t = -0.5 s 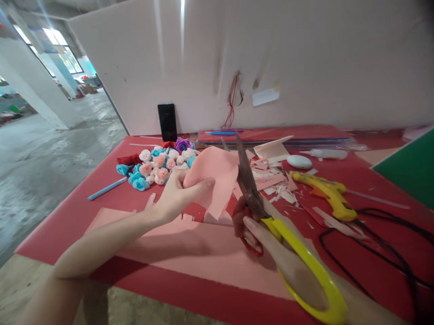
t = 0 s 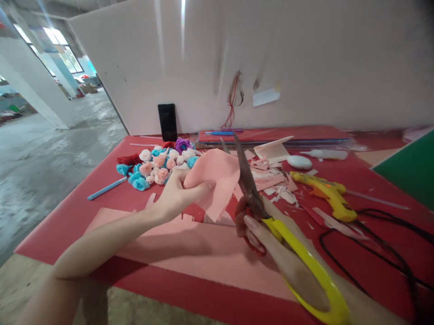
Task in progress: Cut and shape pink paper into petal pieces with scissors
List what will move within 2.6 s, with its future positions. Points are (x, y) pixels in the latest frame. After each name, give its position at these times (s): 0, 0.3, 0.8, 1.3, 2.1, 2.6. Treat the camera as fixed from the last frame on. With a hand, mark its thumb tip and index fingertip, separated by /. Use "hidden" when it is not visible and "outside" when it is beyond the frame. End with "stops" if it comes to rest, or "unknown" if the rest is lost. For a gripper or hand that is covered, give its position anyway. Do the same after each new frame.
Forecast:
yellow and red handled scissors: (267, 221) (266, 218) (265, 215) (278, 188) (300, 182) (299, 188)
pink paper petal piece: (211, 178) (208, 176) (205, 174) (219, 196) (240, 219) (236, 208)
right hand: (243, 218)/(236, 211) (243, 209)/(236, 215) (242, 210)/(246, 219) (247, 194)/(260, 195) (256, 198)/(261, 188) (255, 194)/(270, 189)

